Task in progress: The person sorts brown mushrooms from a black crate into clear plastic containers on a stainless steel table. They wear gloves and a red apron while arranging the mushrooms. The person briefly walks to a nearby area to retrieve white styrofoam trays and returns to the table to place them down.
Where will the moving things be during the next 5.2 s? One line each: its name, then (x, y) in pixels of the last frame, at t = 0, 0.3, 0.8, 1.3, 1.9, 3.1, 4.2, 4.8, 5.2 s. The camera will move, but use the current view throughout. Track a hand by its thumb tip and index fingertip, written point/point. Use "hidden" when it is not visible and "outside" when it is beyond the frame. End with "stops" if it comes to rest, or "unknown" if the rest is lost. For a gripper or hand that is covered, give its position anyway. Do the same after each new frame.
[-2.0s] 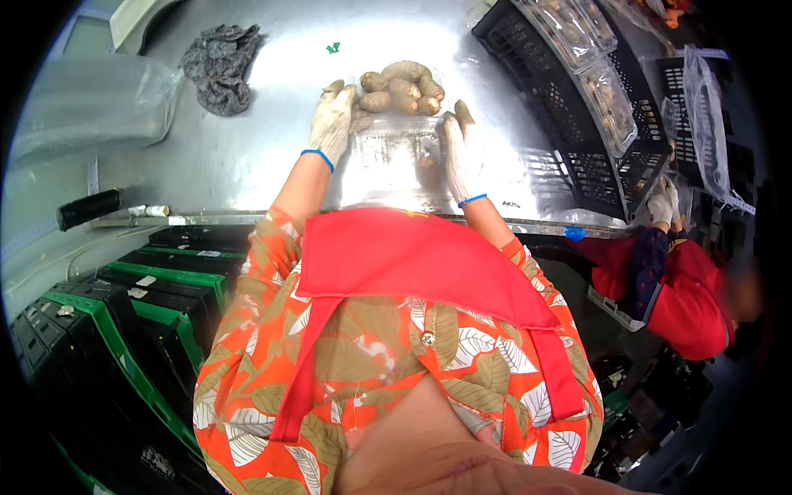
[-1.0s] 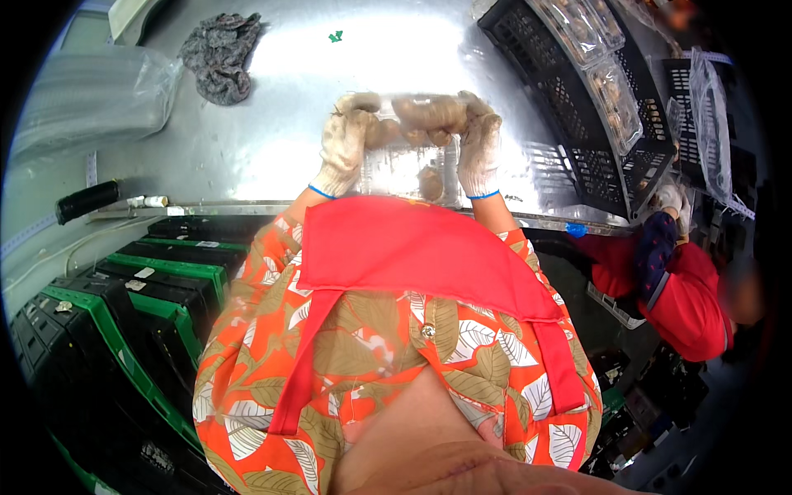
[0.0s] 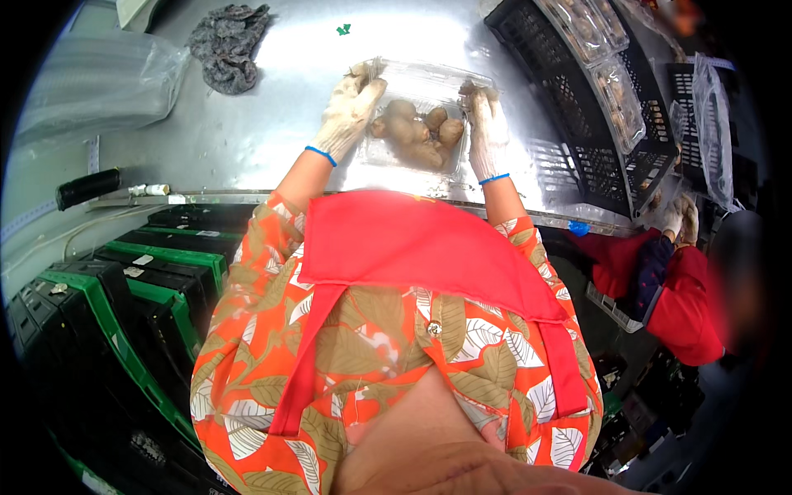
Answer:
clear plastic clamshell container: (415, 126) (416, 137) (409, 135) (401, 35) outside outside hidden hidden hidden
bunch of brown taro roots: (417, 134) (416, 125) (412, 141) (405, 35) outside outside hidden hidden hidden
clear plastic clamshell container: hidden hidden outside outside outside outside (451, 97) stops
left hand: (381, 84)/(369, 71) (355, 121)/(368, 104) (377, 147)/(365, 145) (353, 37)/(359, 39) outside outside (375, 140)/(392, 130) (435, 118)/(435, 97) (409, 89)/(427, 96)
right hand: (477, 96)/(472, 89) (468, 147)/(464, 111) (451, 147)/(455, 133) (457, 77)/(463, 60) (474, 120)/(469, 107) (622, 139)/(626, 131) (641, 126)/(641, 122) (636, 122)/(636, 118) (636, 122)/(636, 118)

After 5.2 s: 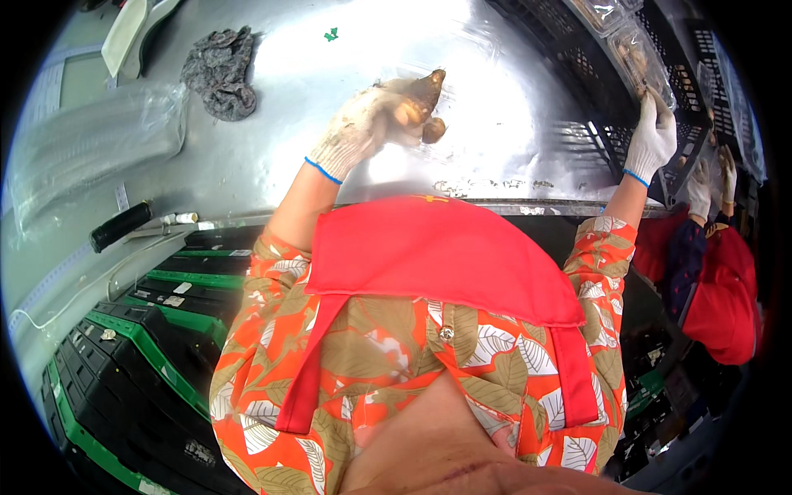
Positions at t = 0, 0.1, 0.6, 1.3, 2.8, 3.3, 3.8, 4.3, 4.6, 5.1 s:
large tapered brown taro root: (420, 93) (419, 94) (421, 98) (404, 107) (407, 116) (415, 122) (425, 131) (424, 118) (420, 112) (420, 111)
left hand: (393, 94)/(415, 95) (390, 96)/(413, 91) (404, 100)/(424, 88) (388, 83)/(422, 91) (414, 107)/(431, 104) (426, 122)/(439, 118) (420, 109)/(431, 117) (413, 112)/(427, 104) (411, 117)/(417, 88) (423, 133)/(409, 74)
right hand: (648, 94)/(648, 88) (649, 94)/(649, 88) (647, 93)/(648, 88) (648, 92)/(647, 87) (656, 92)/(649, 84) (654, 92)/(649, 84) (653, 91)/(649, 85) (579, 98)/(580, 88) (439, 125)/(445, 120) (462, 112)/(460, 109)

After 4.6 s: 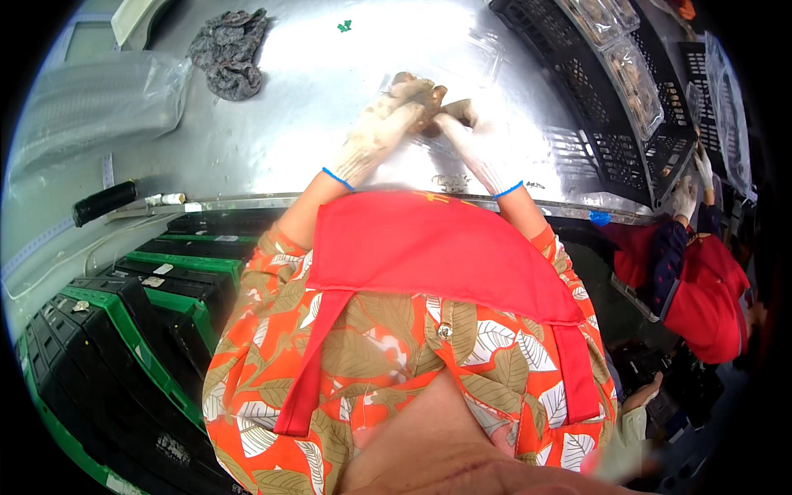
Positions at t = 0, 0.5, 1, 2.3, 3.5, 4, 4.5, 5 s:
large tapered brown taro root: (426, 106) (425, 105) (428, 114) (433, 108) (442, 94) (457, 85) (440, 98) (427, 99)
left hand: (419, 108)/(424, 83) (429, 124)/(421, 67) (432, 130)/(428, 73) (416, 104)/(404, 101) (430, 109)/(423, 102) (438, 145)/(438, 138) (408, 138)/(409, 130) (397, 121)/(404, 111)
right hand: (443, 120)/(449, 116) (466, 110)/(462, 109) (455, 104)/(452, 98) (448, 125)/(457, 93) (457, 117)/(469, 87) (470, 102)/(483, 79) (462, 103)/(469, 81) (442, 129)/(430, 112)

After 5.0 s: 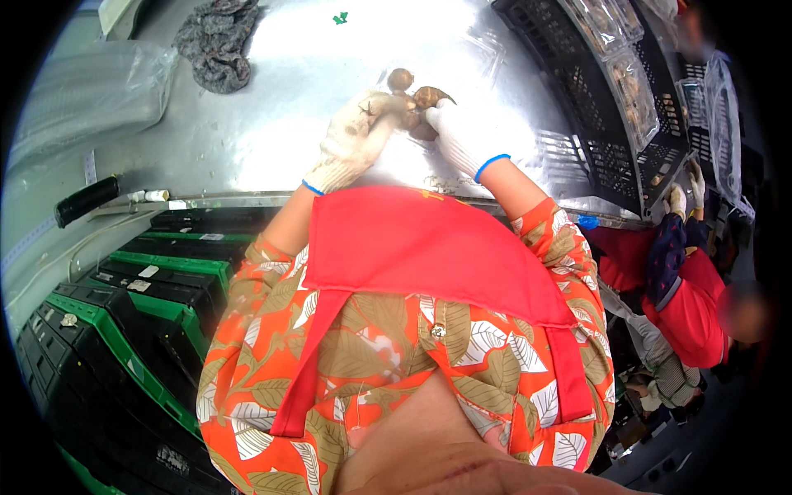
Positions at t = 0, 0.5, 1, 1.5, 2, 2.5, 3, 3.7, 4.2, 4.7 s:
small brown taro root: hidden hidden hidden (406, 119) (409, 116) (443, 113) (431, 121) (442, 135) (457, 120) (437, 125)
small brown taro root: hidden hidden (388, 176) (386, 163) (392, 154) (390, 128) hidden hidden hidden hidden
left hand: (395, 120)/(402, 111) (407, 116)/(409, 108) (417, 109)/(421, 106) (379, 163)/(376, 146) (386, 168)/(391, 161) (387, 137)/(402, 110) (422, 136)/(415, 126) (412, 120)/(406, 124) (423, 122)/(426, 112) (419, 128)/(419, 126)
right hand: (439, 129)/(428, 111) (437, 137)/(429, 125) (435, 115)/(425, 115) (435, 132)/(435, 122) (413, 121)/(424, 112) (456, 103)/(444, 118) (444, 114)/(430, 128) (452, 115)/(429, 125) (476, 103)/(443, 117) (446, 114)/(432, 126)

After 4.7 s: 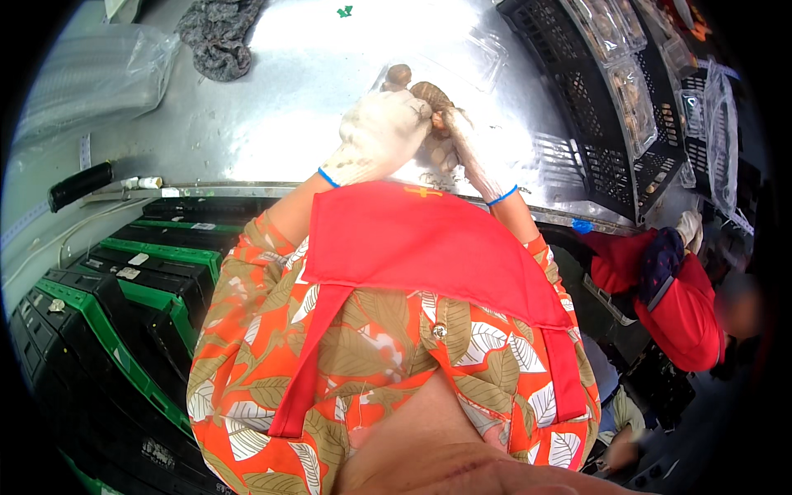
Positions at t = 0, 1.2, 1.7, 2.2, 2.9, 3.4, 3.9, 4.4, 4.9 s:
clear plastic clamshell container: (442, 84) (442, 84) (442, 84) (439, 84) (425, 90) (427, 92) (456, 100) (484, 102) (502, 42)
large tapered brown taro root: (431, 97) (431, 97) (431, 97) (431, 97) (431, 98) (434, 106) (436, 114) (442, 96) (448, 36)
left hand: (421, 123)/(422, 121) (393, 99)/(395, 98) (352, 89)/(357, 91) (360, 87)/(367, 91) (371, 90)/(377, 88) (412, 129)/(433, 116) (405, 142)/(412, 106) (404, 122)/(419, 81) (420, 69)/(424, 33)
right hand: (450, 110)/(434, 122) (441, 129)/(429, 125) (419, 110)/(414, 87) (415, 105)/(410, 86) (449, 106)/(444, 92) (417, 138)/(408, 117) (503, 192)/(496, 177) (510, 241)/(509, 237) (643, 183)/(640, 179)

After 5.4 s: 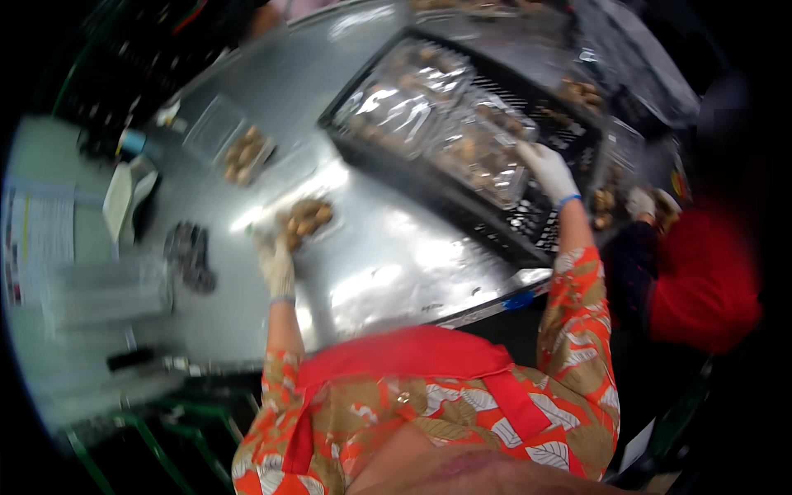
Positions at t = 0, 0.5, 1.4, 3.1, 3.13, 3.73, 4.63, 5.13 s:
clear plastic clamshell container: (301, 208) (293, 216) (293, 141) stops
large tapered brown taro root: (307, 208) (319, 206) (306, 129) hidden hidden hidden hidden hidden
clear plastic clamshell container full of taro: (480, 161) (490, 154) (492, 164) (349, 236) (345, 233) (345, 242) (332, 252) (330, 251)
left hand: (278, 230)/(255, 228) (268, 197)/(275, 201) (258, 144)/(252, 141) (343, 265)/(324, 222) (347, 279)/(325, 229) (346, 297)/(322, 239) (281, 240)/(290, 256) (277, 239)/(290, 260)
right hand: (517, 144)/(517, 148) (526, 145)/(525, 145) (529, 158)/(528, 153) (373, 280)/(374, 258) (376, 277)/(373, 261) (347, 280)/(352, 257) (376, 279)/(382, 251) (341, 270)/(333, 244)

